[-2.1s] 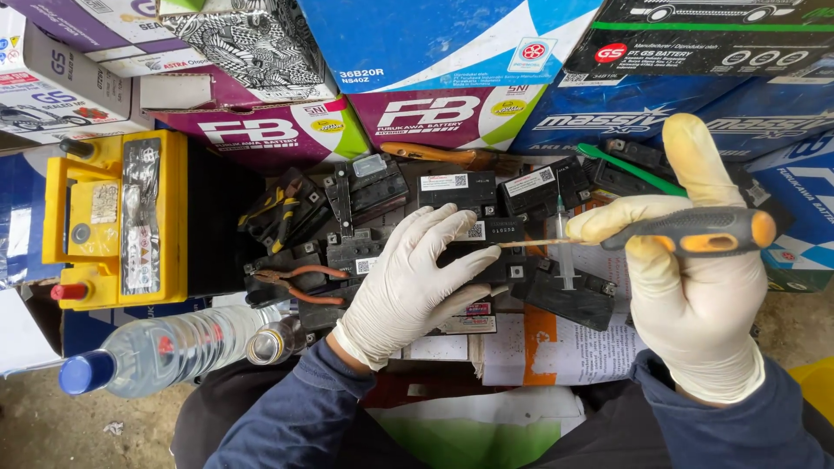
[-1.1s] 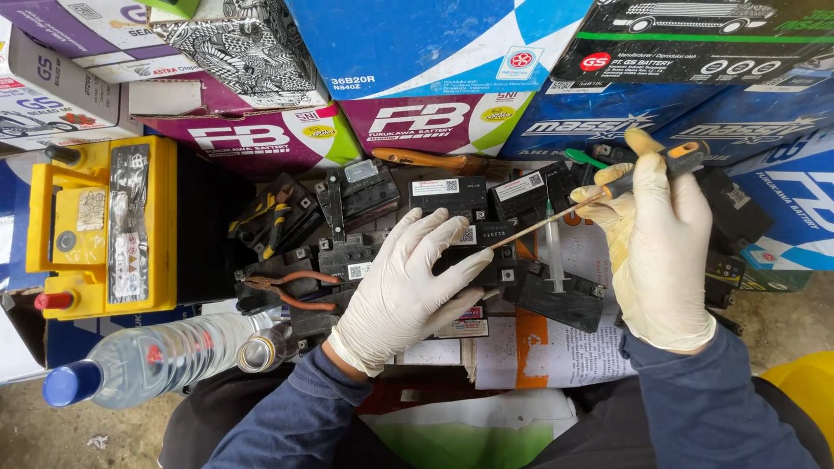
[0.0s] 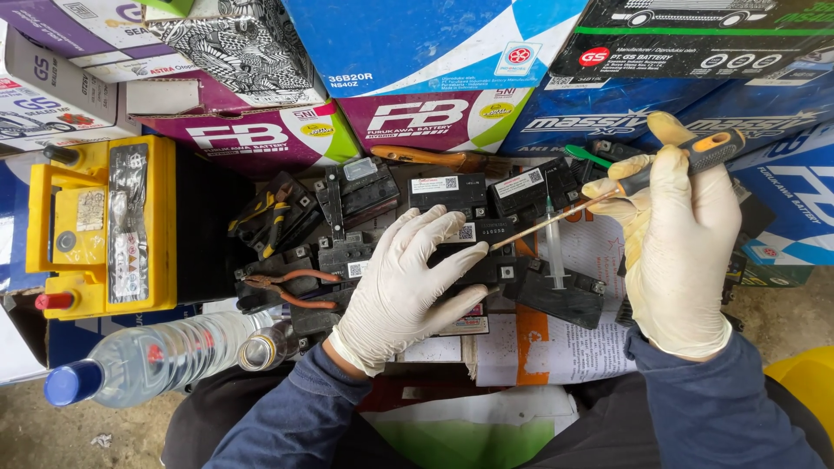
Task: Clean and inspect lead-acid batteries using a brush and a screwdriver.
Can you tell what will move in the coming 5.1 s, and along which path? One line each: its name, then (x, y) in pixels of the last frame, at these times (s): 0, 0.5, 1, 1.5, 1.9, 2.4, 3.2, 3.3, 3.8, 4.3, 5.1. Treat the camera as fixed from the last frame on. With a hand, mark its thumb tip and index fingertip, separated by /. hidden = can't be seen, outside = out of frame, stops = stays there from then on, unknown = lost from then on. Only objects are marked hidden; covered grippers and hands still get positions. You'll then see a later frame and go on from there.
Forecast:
black and orange screwdriver: (618, 190) (611, 194) (594, 197) (589, 198) (585, 199) (583, 202) (577, 204) (577, 202) (576, 202) (576, 202) (601, 194)
left hand: (485, 288)/(480, 248) (485, 286)/(481, 247) (485, 286)/(480, 247) (485, 285)/(479, 247) (480, 275)/(478, 245) (461, 259)/(455, 271) (344, 232)/(353, 217) (336, 238)/(337, 233) (335, 256)/(346, 254) (339, 257)/(345, 251) (352, 221)/(348, 197)
right hand: (670, 156)/(655, 119) (667, 157)/(646, 127) (647, 156)/(622, 141) (640, 159)/(614, 144) (638, 161)/(605, 149) (635, 164)/(607, 143) (635, 163)/(609, 143) (635, 162)/(610, 142) (631, 161)/(606, 142) (627, 161)/(606, 143) (657, 152)/(635, 127)

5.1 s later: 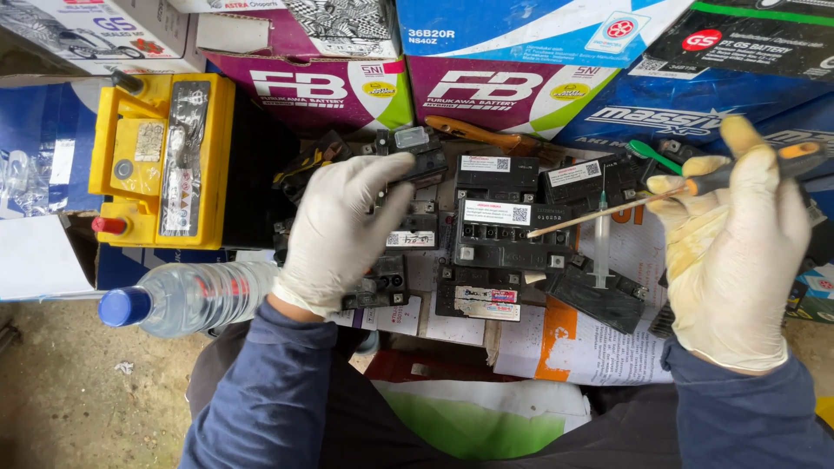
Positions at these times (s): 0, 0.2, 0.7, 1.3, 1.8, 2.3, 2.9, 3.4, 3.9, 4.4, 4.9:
black and orange screwdriver: (678, 191) (732, 188) (769, 202) (758, 192) (706, 187) (708, 187) (726, 187) (721, 189) (744, 185) (714, 187) (677, 197)
left hand: (408, 186)/(409, 160) (507, 257)/(499, 195) (539, 270)/(542, 213) (531, 266)/(566, 230) (532, 262)/(562, 230) (530, 260)/(558, 232) (544, 273)/(567, 238) (550, 275)/(566, 234) (553, 270)/(565, 235) (552, 268)/(565, 236) (519, 240)/(545, 237)
right hand: (759, 152)/(730, 124) outside/(827, 95) (814, 182)/outside (817, 163)/outside (782, 152)/(762, 117) (793, 152)/(771, 117) (808, 152)/(798, 111) (804, 155)/(789, 115) outside/(832, 105) (798, 158)/(781, 119) (757, 167)/(727, 135)

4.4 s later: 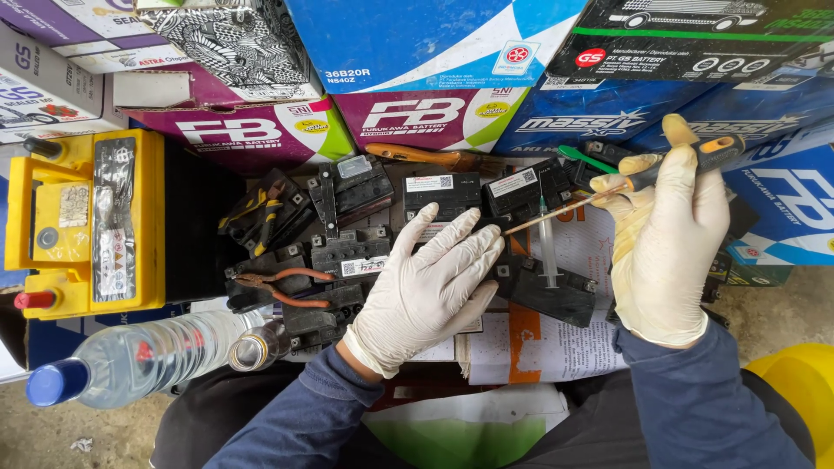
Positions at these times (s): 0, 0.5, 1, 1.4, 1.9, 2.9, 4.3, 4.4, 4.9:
black and orange screwdriver: (625, 185) (591, 200) (575, 204) (568, 203) (563, 200) (570, 189) (455, 170) (443, 157) (425, 181)
black plastic battery cover strip: (328, 201) (328, 201) (328, 201) (328, 201) (328, 201) (328, 201) (308, 206) (305, 202) (322, 204)
left hand: (496, 280)/(501, 248) (458, 258)/(480, 253) (332, 223)/(333, 199) (322, 255)/(327, 249) (301, 258)/(324, 243) (307, 257)/(315, 232) (310, 207)/(304, 173) (306, 199)/(301, 165) (335, 196)/(325, 164)
right hand: (686, 153)/(669, 119) (654, 165)/(629, 137) (646, 163)/(620, 136) (642, 162)/(616, 137) (635, 160)/(612, 136) (644, 155)/(619, 134) (516, 154)/(521, 129) (507, 147)/(507, 133) (463, 188)/(469, 157)

